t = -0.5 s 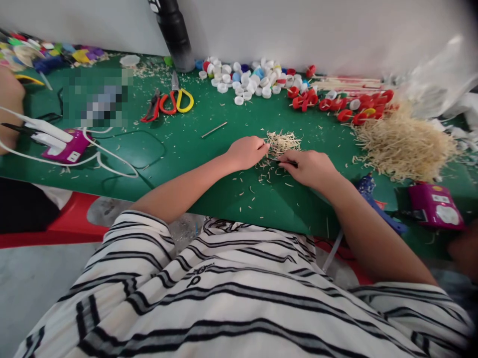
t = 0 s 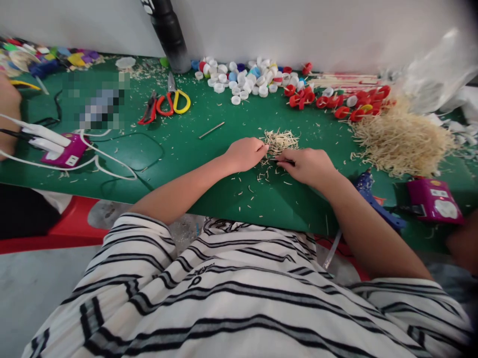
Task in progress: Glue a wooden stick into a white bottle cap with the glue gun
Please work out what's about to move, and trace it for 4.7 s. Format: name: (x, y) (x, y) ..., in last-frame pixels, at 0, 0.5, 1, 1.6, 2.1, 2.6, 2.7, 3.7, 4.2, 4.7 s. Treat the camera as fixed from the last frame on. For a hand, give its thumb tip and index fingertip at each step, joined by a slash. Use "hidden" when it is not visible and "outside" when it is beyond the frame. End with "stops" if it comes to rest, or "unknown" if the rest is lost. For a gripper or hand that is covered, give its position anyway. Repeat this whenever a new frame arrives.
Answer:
black metal tweezers: (286, 161) (289, 162) (290, 162) (304, 140) (291, 185) (275, 238) (275, 239) (267, 232) (286, 145) (283, 147)
left hand: (268, 145)/(254, 157) (271, 149)/(257, 158) (266, 142)/(253, 151) (263, 142)/(253, 151) (264, 147)/(253, 155) (264, 149)/(254, 157) (263, 150)/(253, 156) (262, 150)/(253, 156) (260, 146)/(257, 153) (260, 144)/(259, 148)
right hand: (282, 163)/(280, 163) (285, 165)/(283, 165) (285, 164)/(282, 164) (294, 144)/(296, 142) unknown

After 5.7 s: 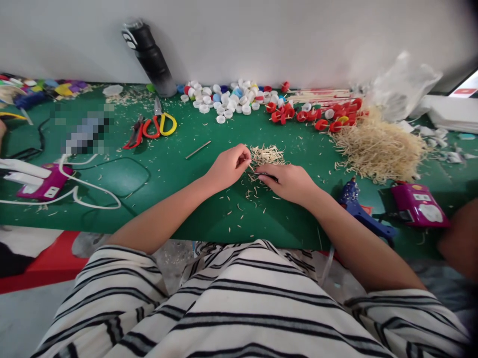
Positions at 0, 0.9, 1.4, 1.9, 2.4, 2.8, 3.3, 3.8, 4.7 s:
black metal tweezers: (267, 176) (266, 177) (266, 166) (264, 168) (263, 169) (264, 169) stops
left hand: (248, 161)/(247, 162) (250, 162)/(253, 162) (247, 160)/(258, 157) (250, 158)/(257, 157) stops
right hand: (261, 176)/(254, 174) (260, 177)/(254, 174) (264, 167)/(259, 163) (264, 168)/(258, 164) stops

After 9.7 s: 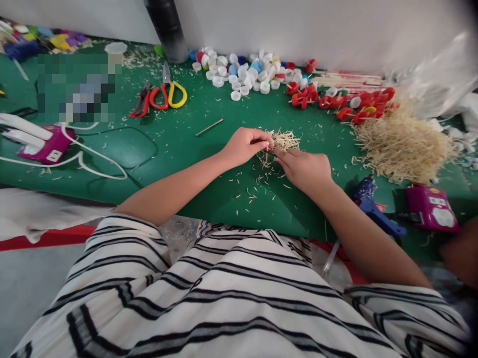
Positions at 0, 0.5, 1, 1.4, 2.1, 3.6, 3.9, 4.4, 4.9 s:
black metal tweezers: (276, 155) (277, 158) (275, 155) (276, 158) (279, 163) (280, 165) (280, 159) (277, 161) (282, 165)
right hand: (278, 158)/(274, 151) (277, 161)/(273, 153) (276, 157)/(271, 150) (278, 161)/(273, 153) (281, 163)/(275, 155) (286, 167)/(276, 156) (281, 160)/(275, 152) (282, 164)/(272, 155) (284, 165)/(276, 159)

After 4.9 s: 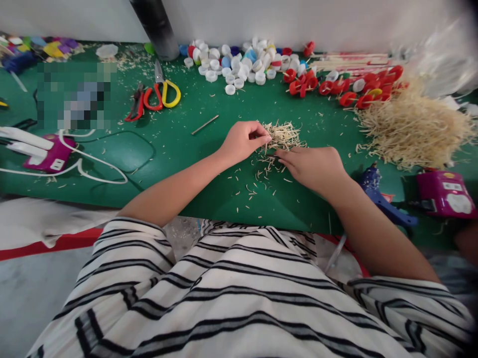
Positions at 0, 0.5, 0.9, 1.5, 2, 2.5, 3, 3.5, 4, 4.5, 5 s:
black metal tweezers: (282, 159) (283, 152) (284, 157) (289, 157) (291, 156) (289, 155) (285, 157) (292, 157) (290, 156) (285, 158) (285, 160)
left hand: (268, 139)/(266, 141) (269, 138)/(265, 142) (266, 139)/(264, 141) (268, 140)/(266, 143) (267, 133)/(263, 136) (265, 141)/(262, 142) (266, 144)/(264, 146) (267, 145)/(266, 148) (271, 152)/(266, 154) (266, 145)/(263, 147) (268, 148)/(266, 151)

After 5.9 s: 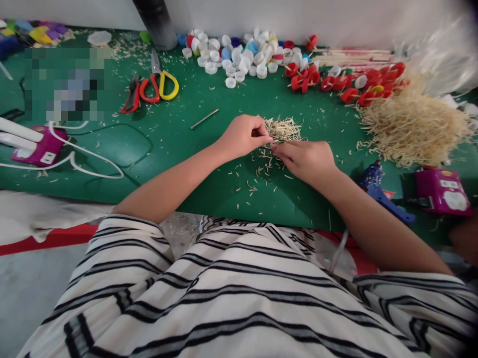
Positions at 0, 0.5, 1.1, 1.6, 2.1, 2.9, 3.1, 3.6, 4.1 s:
right hand: (279, 150)/(274, 153) (280, 156)/(276, 158) (278, 150)/(273, 152) (278, 151)/(272, 152) (282, 154)/(276, 156) (282, 156)/(279, 158) (286, 156)/(284, 157) (280, 148)/(274, 151) (281, 153)/(276, 154)

